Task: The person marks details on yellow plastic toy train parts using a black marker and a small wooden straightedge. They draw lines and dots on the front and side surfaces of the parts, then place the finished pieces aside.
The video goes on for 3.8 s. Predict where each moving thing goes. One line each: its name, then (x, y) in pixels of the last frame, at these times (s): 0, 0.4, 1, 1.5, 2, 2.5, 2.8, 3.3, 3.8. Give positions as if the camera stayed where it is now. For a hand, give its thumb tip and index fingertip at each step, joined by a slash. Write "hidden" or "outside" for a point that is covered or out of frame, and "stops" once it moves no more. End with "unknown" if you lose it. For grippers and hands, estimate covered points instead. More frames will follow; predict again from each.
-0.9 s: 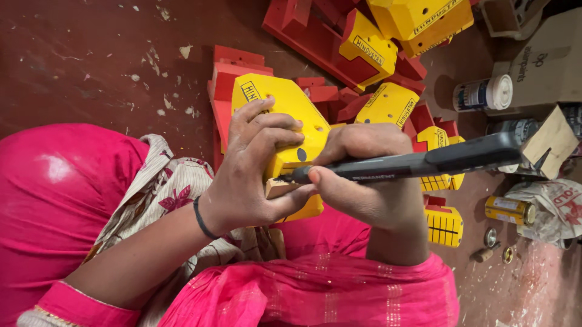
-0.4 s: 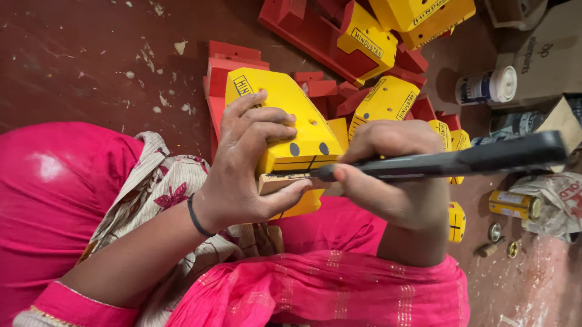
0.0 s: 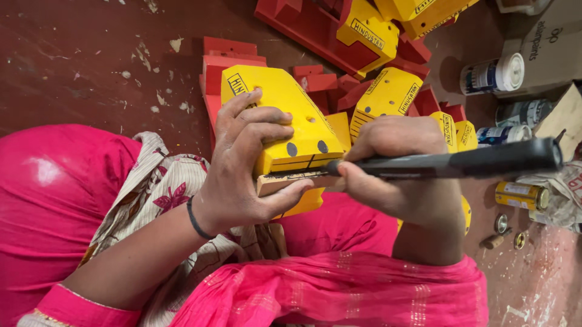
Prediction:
black permanent marker: (444, 164) (418, 201) (360, 177) (359, 168) (353, 169) (495, 162) (495, 156) (411, 193) (348, 186)
small wooden straightedge: (307, 180) (317, 177) (294, 162) (294, 146) (300, 149) (441, 102) (459, 92) (353, 175) (241, 122)
left hand: (305, 183)/(286, 133) (301, 179)/(283, 130) (267, 169)/(256, 152) (280, 155)/(261, 132) (297, 178)/(288, 173) outside/(422, 322) outside (314, 227)/(316, 184) (267, 97)/(260, 103)
right hand: (342, 169)/(354, 162) (386, 178)/(395, 143) (328, 163)/(344, 144) (344, 140)/(346, 129) (344, 144)/(348, 133) (493, 113)/(486, 107) (496, 105)/(487, 98) (403, 170)/(403, 157) (359, 157)/(357, 144)

